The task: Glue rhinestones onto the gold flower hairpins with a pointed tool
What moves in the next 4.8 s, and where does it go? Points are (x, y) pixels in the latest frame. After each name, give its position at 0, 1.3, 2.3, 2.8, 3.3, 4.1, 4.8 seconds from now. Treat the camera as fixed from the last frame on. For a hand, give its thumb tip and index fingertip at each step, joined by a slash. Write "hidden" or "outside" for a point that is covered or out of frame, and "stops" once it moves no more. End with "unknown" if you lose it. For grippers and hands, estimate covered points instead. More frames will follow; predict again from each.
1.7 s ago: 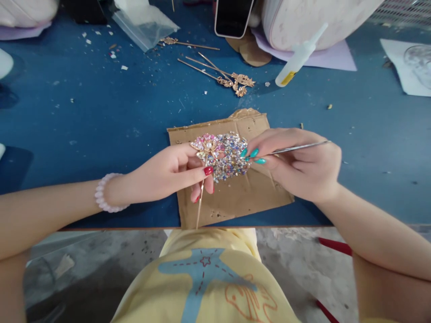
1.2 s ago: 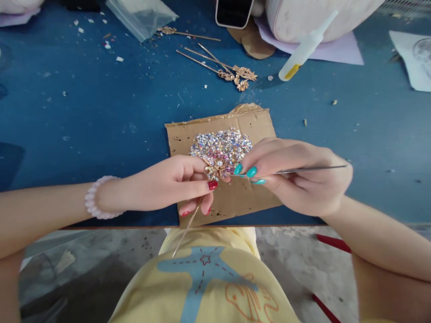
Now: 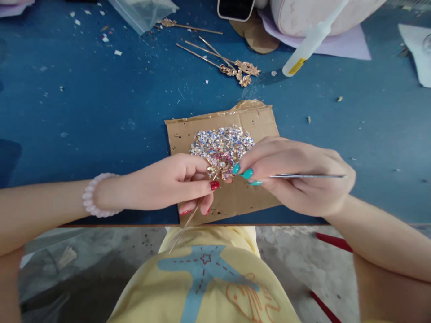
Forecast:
gold flower hairpin with pink rhinestones: (219, 170) (209, 146) (209, 146) (209, 146) (211, 152) (213, 182) (213, 183)
pointed metal tweezers: (288, 176) (246, 172) (247, 173) (247, 172) (258, 167) stops
left hand: (217, 193)/(211, 196) (203, 164)/(198, 173) (202, 166)/(198, 177) (202, 166)/(199, 175) (202, 173)/(197, 182) (204, 194)/(189, 203) (204, 196)/(189, 204)
right hand: (253, 174)/(251, 187) (232, 173)/(228, 182) (231, 173)/(229, 183) (230, 173)/(228, 182) (237, 171)/(235, 181) (236, 174)/(233, 183) (234, 177)/(233, 186)

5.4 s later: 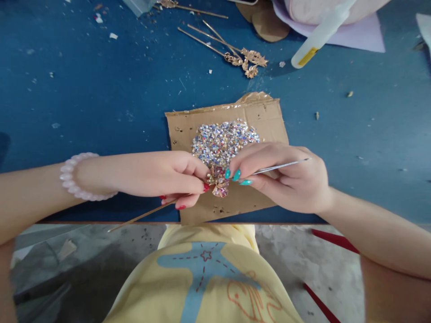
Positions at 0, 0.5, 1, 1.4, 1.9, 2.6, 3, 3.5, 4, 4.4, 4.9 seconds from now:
gold flower hairpin with pink rhinestones: (216, 180) (216, 180) (217, 180) (218, 182) (222, 155) (208, 114) (206, 112) (200, 104) (199, 99) (207, 112) (207, 113)
pointed metal tweezers: (267, 170) (267, 170) (268, 171) (272, 170) (304, 136) (277, 122) (272, 123) (265, 125) (276, 143) (273, 142) (274, 146)
left hand: (204, 196)/(189, 204) (205, 195)/(190, 202) (206, 193)/(195, 202) (203, 195)/(216, 205) (215, 167)/(194, 178) (204, 128)/(193, 141) (203, 130)/(191, 144) (200, 118)/(207, 126) (204, 125)/(213, 117) (212, 137)/(218, 141) (212, 137)/(218, 144)
right hand: (241, 175)/(239, 185) (239, 173)/(238, 185) (240, 174)/(239, 186) (251, 176)/(247, 183) (279, 143)/(276, 140) (266, 128)/(264, 125) (262, 129)/(261, 126) (258, 131)/(254, 128) (256, 149)/(249, 147) (254, 148)/(246, 146) (255, 150)/(248, 150)

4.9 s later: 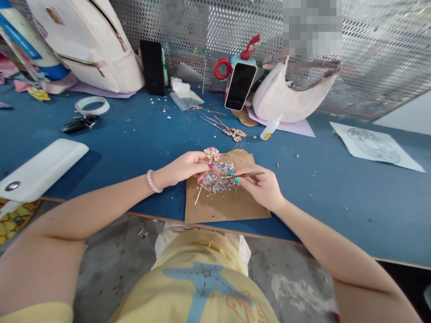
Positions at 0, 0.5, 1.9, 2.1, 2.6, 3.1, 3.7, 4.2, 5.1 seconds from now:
pointed metal tweezers: (244, 175) (242, 180) (245, 168) (243, 168) (240, 168) stops
left hand: (213, 168)/(216, 173) (212, 168)/(216, 171) (213, 164)/(218, 164) (214, 167)/(214, 171) (213, 164)/(210, 174) (215, 167)/(210, 180) stops
right hand: (235, 177)/(231, 176) (233, 181)/(227, 182) (241, 169)/(234, 170) (240, 169)/(233, 169) (236, 170)/(229, 171) stops

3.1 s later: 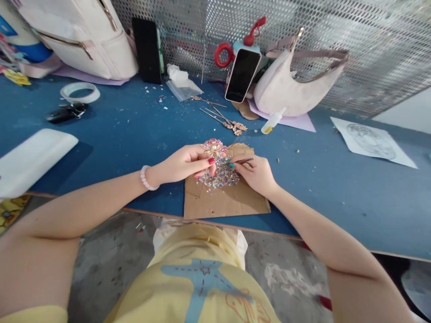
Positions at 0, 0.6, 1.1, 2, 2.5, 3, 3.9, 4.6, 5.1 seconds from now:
pointed metal tweezers: (239, 161) (240, 162) (240, 163) (240, 163) (238, 167) (240, 166) (235, 169) (236, 167) (239, 167)
right hand: (236, 163)/(228, 164) (235, 164)/(229, 164) (236, 164)/(229, 164) (236, 165)/(229, 166) (233, 169)/(227, 171) (235, 168)/(229, 170) (227, 171)/(224, 171) (230, 169)/(220, 168) (233, 169)/(224, 170)

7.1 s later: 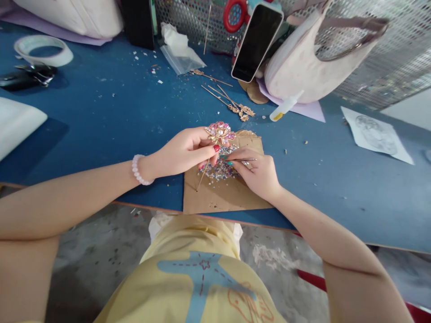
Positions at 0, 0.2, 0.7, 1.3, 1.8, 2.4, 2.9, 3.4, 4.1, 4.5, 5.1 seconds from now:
gold flower hairpin with pink rhinestones: (220, 135) (220, 136) (219, 133) (216, 126) (215, 128) (217, 130) (216, 130) (216, 129) (210, 126) (216, 142) (217, 152)
pointed metal tweezers: (239, 160) (240, 159) (240, 160) (230, 152) (232, 152) (230, 152) (229, 152) (230, 152) (255, 140) (253, 150) (244, 162)
left hand: (215, 150)/(214, 157) (215, 152)/(213, 160) (216, 148)/(216, 157) (214, 142)/(222, 144) (213, 143)/(214, 152) (214, 144)/(221, 148) (214, 144)/(216, 153) (214, 143)/(215, 152) (209, 142)/(211, 146) (216, 154)/(214, 165) (214, 161)/(210, 169)
right hand: (231, 158)/(223, 162) (231, 158)/(223, 161) (232, 159)/(224, 162) (223, 153)/(217, 156) (225, 154)/(220, 156) (222, 153)/(218, 154) (222, 154)/(218, 156) (223, 154)/(217, 157) (248, 140)/(242, 140) (245, 148)/(236, 150) (236, 158)/(225, 162)

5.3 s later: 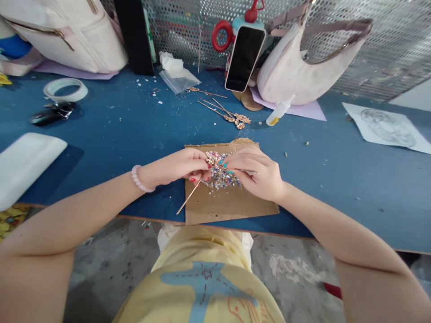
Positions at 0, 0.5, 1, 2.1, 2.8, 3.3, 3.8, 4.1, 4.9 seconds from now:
gold flower hairpin with pink rhinestones: (213, 162) (204, 143) (204, 140) (207, 142) stops
pointed metal tweezers: (239, 170) (240, 169) (232, 168) (228, 161) (230, 159) (230, 165) (225, 175) (226, 180) (227, 181)
left hand: (211, 171)/(208, 178) (201, 152)/(200, 161) (200, 149)/(200, 158) (203, 152)/(202, 161) stops
right hand: (230, 166)/(222, 171) (230, 166)/(224, 171) (226, 167)/(220, 171) (222, 163)/(215, 165) (224, 161)/(218, 164) (221, 169)/(218, 171) (218, 179)/(215, 183) (219, 181)/(216, 187) (218, 183)/(217, 189)

